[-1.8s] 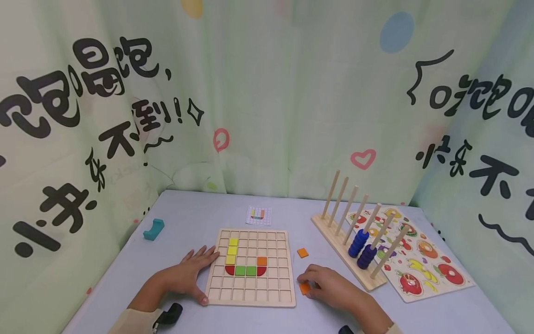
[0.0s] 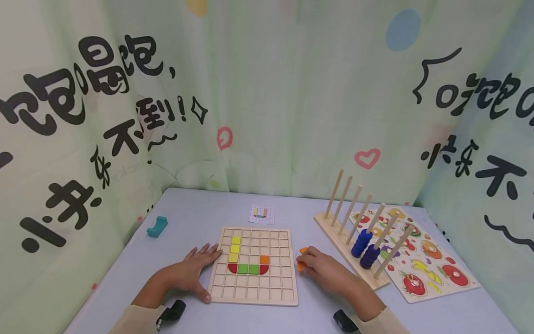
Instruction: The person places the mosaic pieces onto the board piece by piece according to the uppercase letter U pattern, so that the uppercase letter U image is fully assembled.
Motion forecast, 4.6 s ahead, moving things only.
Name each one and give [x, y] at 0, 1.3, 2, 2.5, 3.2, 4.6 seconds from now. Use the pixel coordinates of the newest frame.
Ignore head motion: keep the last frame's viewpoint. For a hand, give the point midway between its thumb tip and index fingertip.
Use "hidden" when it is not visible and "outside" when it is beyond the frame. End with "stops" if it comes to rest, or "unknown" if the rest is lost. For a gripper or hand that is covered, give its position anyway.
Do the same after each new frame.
orange square mosaic tile: [301, 266] [274, 253] [268, 251] stops
right hand: [305, 264] [278, 251] [273, 248] [270, 247] [269, 247] [295, 249]

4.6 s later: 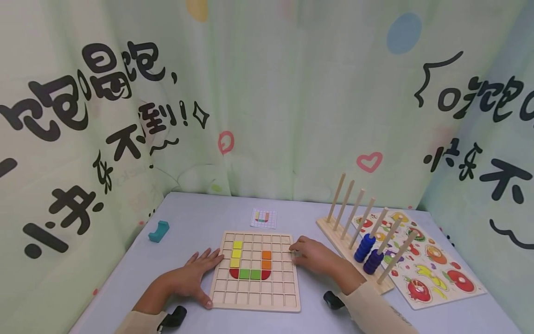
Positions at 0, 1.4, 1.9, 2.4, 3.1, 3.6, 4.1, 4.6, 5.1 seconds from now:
orange square mosaic tile: hidden [307, 258] [302, 254] [287, 252] [275, 250] [272, 248] [267, 247] [266, 247] hidden
right hand: [297, 254] [311, 256] [306, 252] [292, 250] [279, 249] [276, 247] [274, 245] [272, 244] unknown

